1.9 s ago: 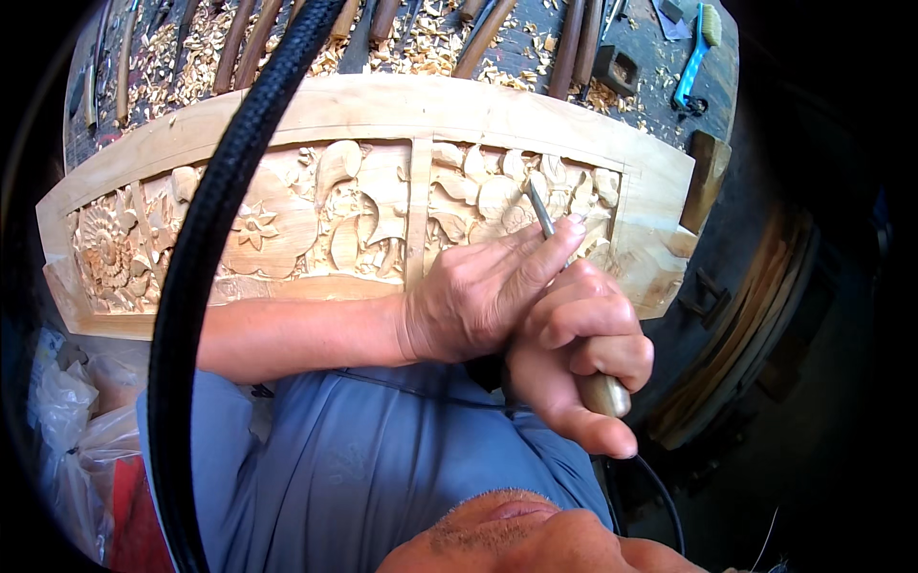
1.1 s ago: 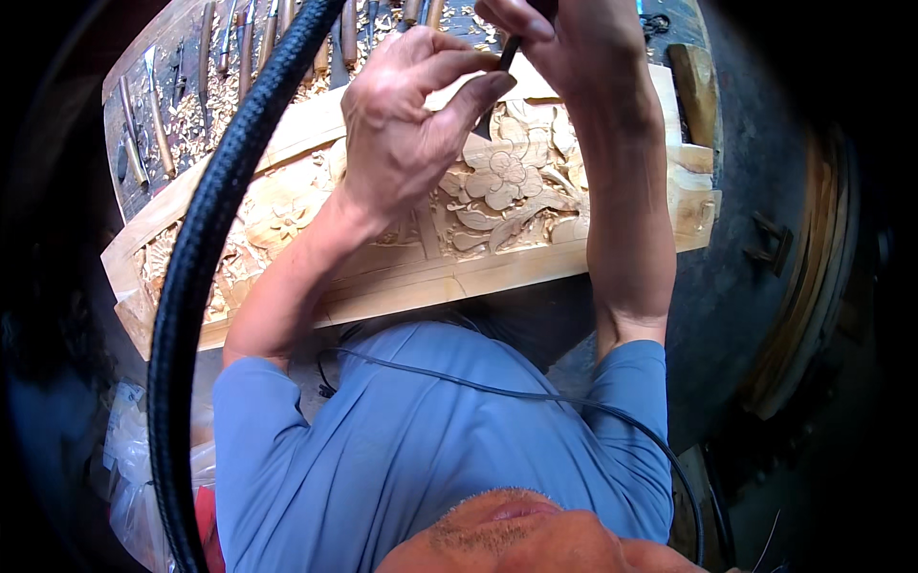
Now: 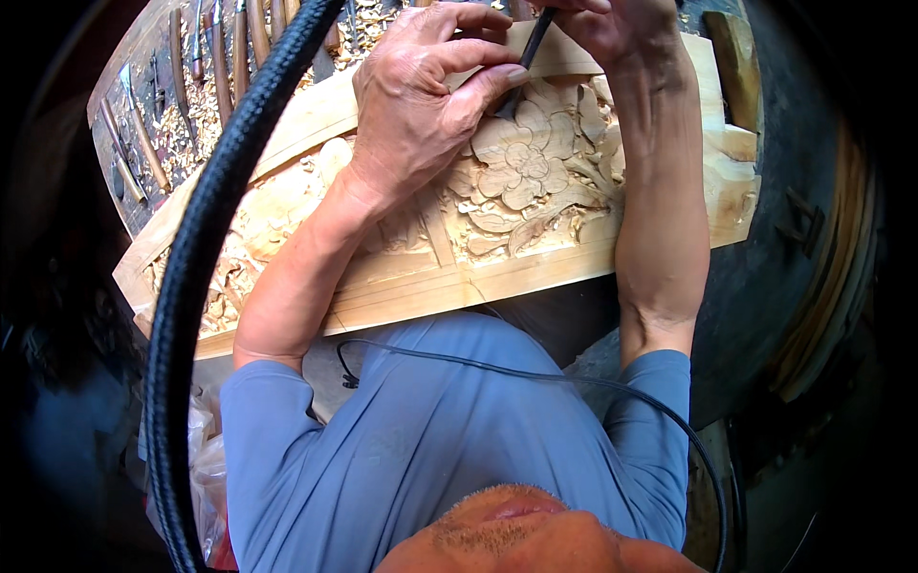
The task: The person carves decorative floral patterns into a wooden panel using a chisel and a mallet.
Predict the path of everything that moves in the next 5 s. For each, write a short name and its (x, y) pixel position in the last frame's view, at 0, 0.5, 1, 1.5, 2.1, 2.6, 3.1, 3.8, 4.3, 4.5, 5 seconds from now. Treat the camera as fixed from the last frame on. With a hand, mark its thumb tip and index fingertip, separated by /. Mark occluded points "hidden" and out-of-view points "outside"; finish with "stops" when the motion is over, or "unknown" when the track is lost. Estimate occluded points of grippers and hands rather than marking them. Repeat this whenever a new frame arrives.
steel carving chisel with wooden handle: (544, 24) (633, 35) (664, 186) (645, 160) (643, 153) (639, 131) (638, 129) (607, 220) (606, 210) (606, 207) (546, 214)
left hand: (506, 74)/(512, 48) (497, 42)/(501, 26) (591, 175)/(615, 129) (585, 194)/(601, 124) (583, 190)/(596, 116) (587, 198)/(597, 103) (601, 205)/(604, 88) (578, 211)/(616, 169) (574, 195)/(597, 168) (577, 194)/(596, 167) (576, 217)/(582, 189)

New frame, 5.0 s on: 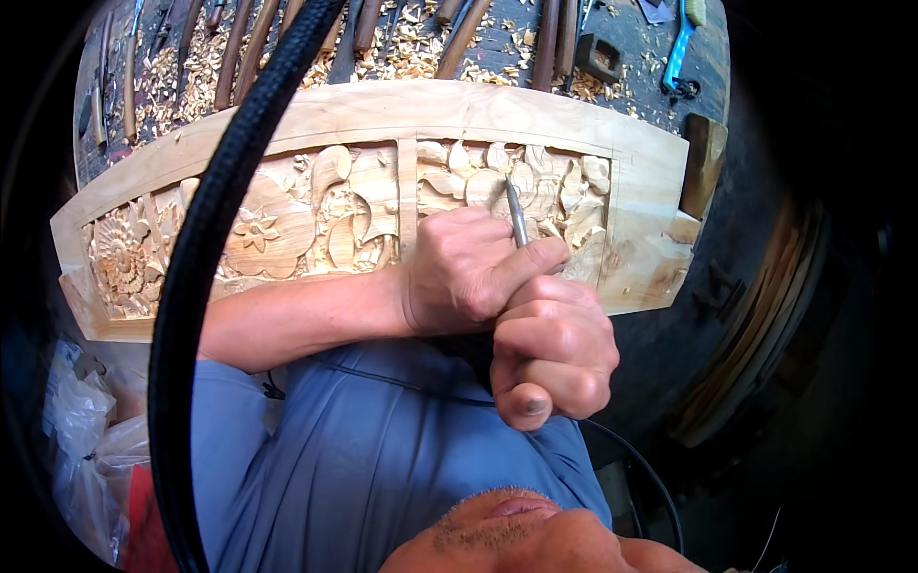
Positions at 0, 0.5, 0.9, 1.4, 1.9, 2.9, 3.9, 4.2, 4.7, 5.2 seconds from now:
steel carving chisel with wooden handle: (528, 272) (576, 278) (585, 271) (588, 270) (589, 265) (561, 281) (551, 260) (602, 245) (608, 256) (590, 260)
left hand: (539, 275)/(554, 254) (543, 286)/(585, 256) (550, 275)/(596, 240) (546, 273)/(594, 240) (543, 272)/(594, 236) (546, 299)/(573, 272) (552, 269)/(576, 226) (554, 263)/(598, 209) (555, 259)/(607, 219) (554, 262)/(595, 218)
right hand: (524, 410)/(526, 360) (650, 421)/(605, 372) (688, 393)/(631, 360) (691, 384)/(633, 353) (703, 372)/(641, 347) (616, 428)/(592, 383) (607, 363)/(592, 333) (713, 300)/(666, 313) (725, 337)/(677, 334) (700, 376)/(645, 347)

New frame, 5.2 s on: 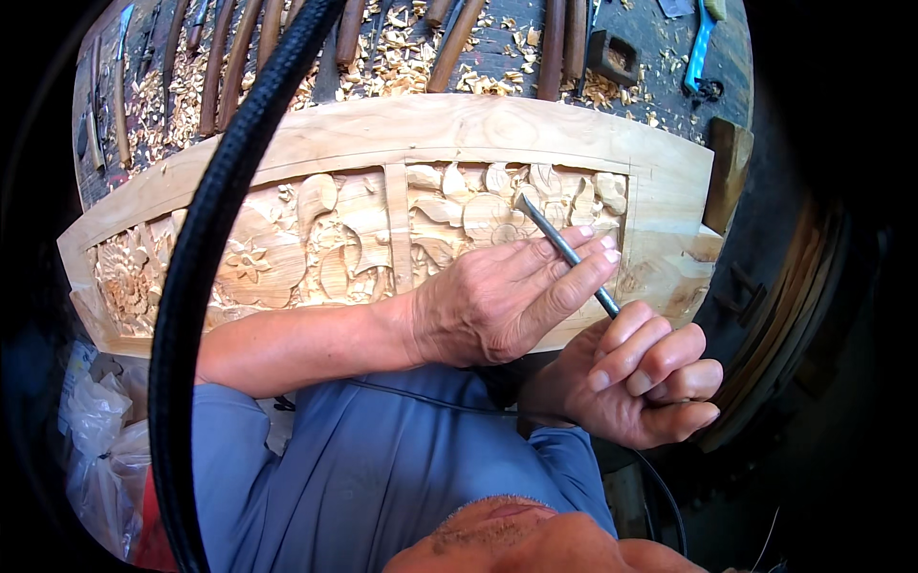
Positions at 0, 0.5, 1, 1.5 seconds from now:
steel carving chisel with wooden handle: (602, 295) (594, 297) (720, 283) (711, 65)
left hand: (564, 291)/(610, 248) (571, 294)/(605, 247) (569, 319)/(617, 282) (462, 212)/(472, 193)
right hand: (711, 430)/(656, 396) (685, 455)/(651, 394) (803, 391)/(765, 310) (795, 60)/(747, 58)

